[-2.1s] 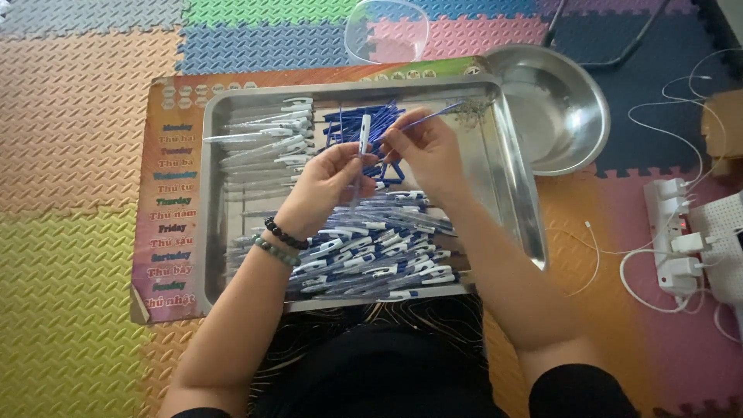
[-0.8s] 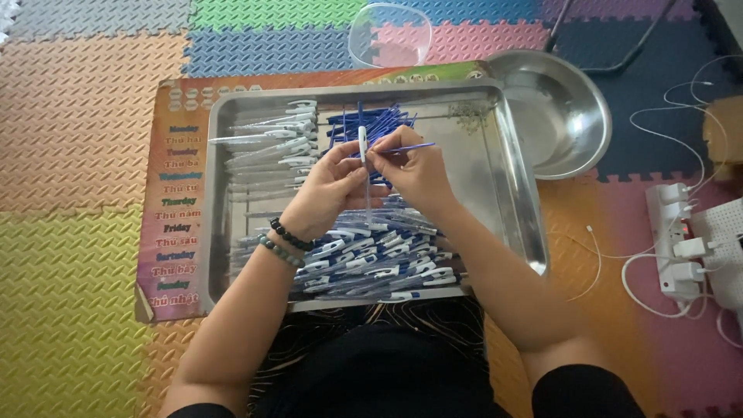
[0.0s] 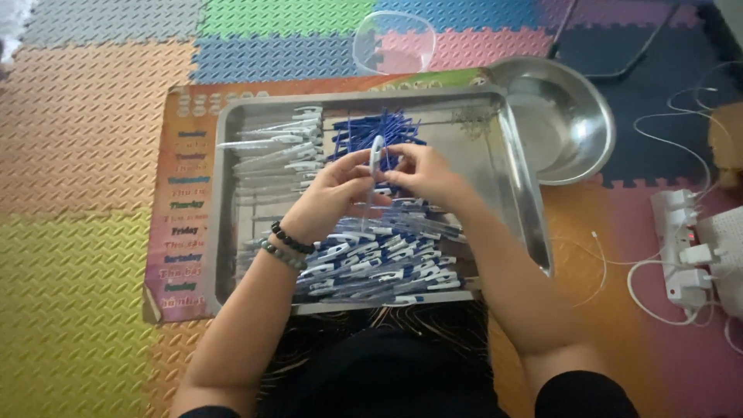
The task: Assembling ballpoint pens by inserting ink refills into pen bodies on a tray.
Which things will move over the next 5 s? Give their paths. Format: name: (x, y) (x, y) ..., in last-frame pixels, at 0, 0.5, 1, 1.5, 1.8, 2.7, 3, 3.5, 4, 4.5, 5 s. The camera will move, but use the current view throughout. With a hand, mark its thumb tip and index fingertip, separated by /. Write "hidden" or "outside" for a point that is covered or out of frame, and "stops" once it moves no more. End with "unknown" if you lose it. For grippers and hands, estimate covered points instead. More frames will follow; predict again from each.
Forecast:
clear pen body with white clip: (371, 180) (377, 194) (377, 196) (376, 196) (375, 197) (375, 198) (376, 199) (372, 204) (362, 211) (360, 212) (358, 207)
dark blue pen plunger: hidden (398, 151) (399, 153) (400, 154) (400, 154) (401, 155) (401, 157) (425, 148) (415, 145) (419, 144) (408, 157)
left hand: (368, 180)/(379, 152) (373, 193)/(388, 167) (372, 193)/(387, 168) (372, 197)/(386, 170) (372, 197)/(387, 172) (369, 196)/(385, 172) (372, 198)/(386, 173) (373, 202)/(387, 179) (363, 207)/(382, 168) (358, 204)/(380, 169) (356, 200)/(375, 162)
right hand: (388, 178)/(390, 152) (404, 130)/(400, 142) (403, 134)/(408, 148) (402, 135)/(412, 151) (404, 141)/(402, 145) (405, 142)/(405, 147) (392, 147)/(415, 159) (439, 116)/(453, 134) (434, 110)/(437, 130) (440, 104)/(441, 123) (417, 114)/(407, 125)

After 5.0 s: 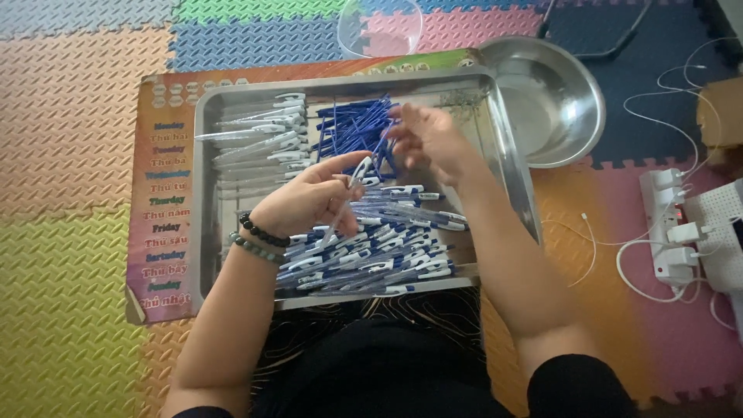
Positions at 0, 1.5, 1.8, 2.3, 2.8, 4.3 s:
clear pen body with white clip: (346, 200) (240, 138) (239, 140) stops
clear pen body with white clip: hidden hidden hidden hidden (341, 187) (342, 165)
thin blue ink refill: hidden (499, 85) (503, 86) (502, 80) (443, 88) (403, 111)
left hand: (344, 192)/(363, 153) (256, 135)/(263, 130) (256, 138)/(262, 130) (266, 136)/(271, 118) (354, 185)/(357, 185) (339, 149)/(341, 142)
right hand: (403, 102)/(394, 114) (494, 82)/(495, 84) (504, 82)/(504, 84) (492, 77)/(497, 75) (432, 90)/(432, 98) (394, 115)/(391, 120)

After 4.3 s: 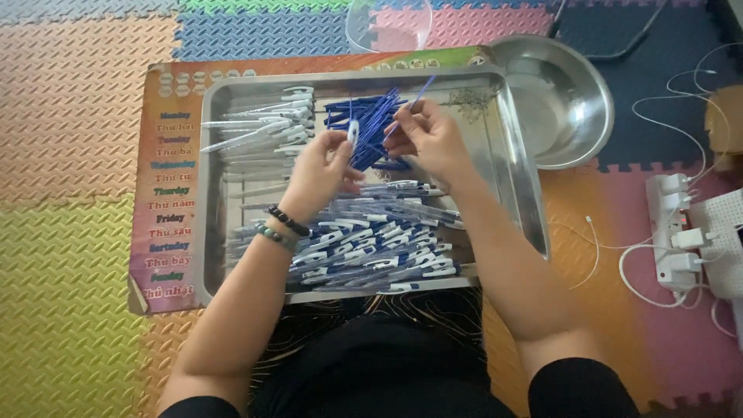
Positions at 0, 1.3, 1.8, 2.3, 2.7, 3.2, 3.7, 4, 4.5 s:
clear pen body with white clip: (347, 159) (347, 164) (349, 163) (359, 172) (356, 176) (351, 181) (347, 181) (332, 174) (321, 174)
thin blue ink refill: (411, 106) (391, 142) (406, 134) (420, 126) (422, 126) (449, 116) (416, 139) (405, 148) (405, 143)
left hand: (345, 142)/(347, 136) (346, 144)/(361, 126) (344, 142)/(361, 124) (366, 154)/(381, 144) (362, 158)/(377, 152) (354, 159)/(371, 143) (347, 156)/(358, 139) (347, 154)/(351, 154) (337, 150)/(343, 146)
right hand: (402, 110)/(399, 115) (359, 149)/(372, 142) (354, 157)/(354, 162) (383, 122)/(386, 135) (387, 126)/(387, 129) (419, 101)/(418, 95) (381, 130)/(377, 145) (368, 145)/(366, 163) (380, 135)/(373, 132)

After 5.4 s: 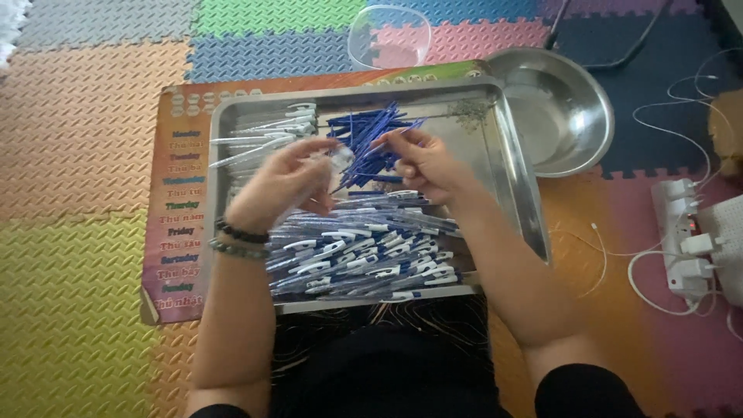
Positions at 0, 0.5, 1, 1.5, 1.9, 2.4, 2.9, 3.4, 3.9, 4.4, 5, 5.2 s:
clear pen body with white clip: (316, 174) (252, 146) hidden hidden hidden hidden hidden hidden hidden hidden hidden hidden
clear pen body with white clip: hidden hidden hidden hidden hidden hidden (370, 197) (372, 200) (348, 151) (354, 163) stops
thin blue ink refill: (397, 137) (408, 124) (407, 116) (415, 115) (414, 110) (420, 175) stops
thin blue ink refill: (371, 152) (383, 139) (384, 125) (391, 130) (390, 125) (494, 86) (504, 89) (523, 77) (473, 89) (401, 132) (397, 138) (398, 138)
left hand: (325, 161)/(338, 145) (265, 132)/(266, 127) (323, 147)/(299, 115) (324, 154)/(300, 119) (348, 151)/(339, 139) (334, 173)/(333, 164) (358, 213)/(355, 203) (386, 203)/(387, 196) (357, 159)/(359, 132) (351, 161)/(354, 136) (355, 166)/(360, 139) (354, 167)/(358, 139)
right hand: (392, 131)/(386, 139) (406, 121)/(399, 126) (407, 109)/(397, 110) (403, 115)/(396, 116) (407, 109)/(397, 107) (486, 79)/(480, 82) (506, 80)/(499, 87) (508, 77)/(510, 74) (439, 99)/(452, 88) (367, 145)/(375, 137) (363, 150)/(370, 145) (363, 152)/(372, 146)

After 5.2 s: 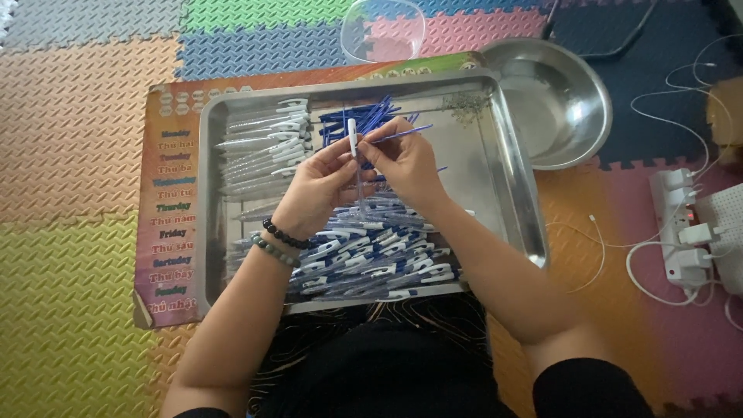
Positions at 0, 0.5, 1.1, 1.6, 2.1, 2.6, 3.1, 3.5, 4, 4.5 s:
clear pen body with white clip: (356, 165) (347, 171) (363, 184) (365, 191) (365, 197) (356, 199) stops
thin blue ink refill: (396, 136) (401, 126) (408, 130) (416, 132) (420, 132) (407, 133) hidden hidden hidden hidden
left hand: (352, 165)/(356, 137) (344, 163)/(345, 141) (363, 182)/(373, 159) (366, 185)/(376, 163) (367, 190)/(378, 159) (356, 193)/(365, 152) (359, 195)/(368, 164) stops
right hand: (361, 150)/(370, 144) (374, 140)/(385, 121) (374, 127)/(377, 140) (388, 131)/(377, 135) (385, 137)/(381, 143) (383, 134)/(392, 125) (368, 138)/(371, 155) (372, 147)/(383, 157) (381, 133)/(386, 148) (377, 133)/(384, 148)

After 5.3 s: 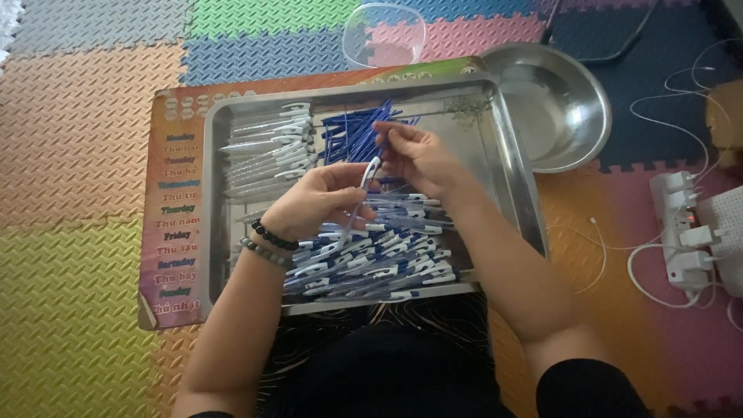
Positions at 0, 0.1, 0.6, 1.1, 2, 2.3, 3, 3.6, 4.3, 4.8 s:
clear pen body with white clip: (359, 200) (357, 203) (334, 190) (313, 176) (312, 178) (311, 178) (309, 181) (306, 180) (265, 152) hidden
thin blue ink refill: hidden hidden hidden (356, 157) (364, 150) (363, 153) (366, 160) (378, 154) (516, 78) (483, 79)
left hand: (358, 195)/(369, 169) (360, 197)/(371, 169) (343, 166)/(351, 151) (329, 157)/(339, 151) (326, 154)/(339, 148) (326, 155)/(338, 152) (328, 160)/(335, 162) (318, 155)/(325, 139) (302, 166)/(285, 127) (324, 178)/(320, 148)
right hand: (389, 128)/(378, 125) (401, 118)/(391, 112) (383, 133)/(369, 130) (378, 146)/(373, 135) (387, 132)/(374, 138) (388, 131)/(379, 141) (379, 139)/(374, 146) (385, 137)/(381, 144) (510, 75)/(504, 74) (472, 82)/(466, 85)

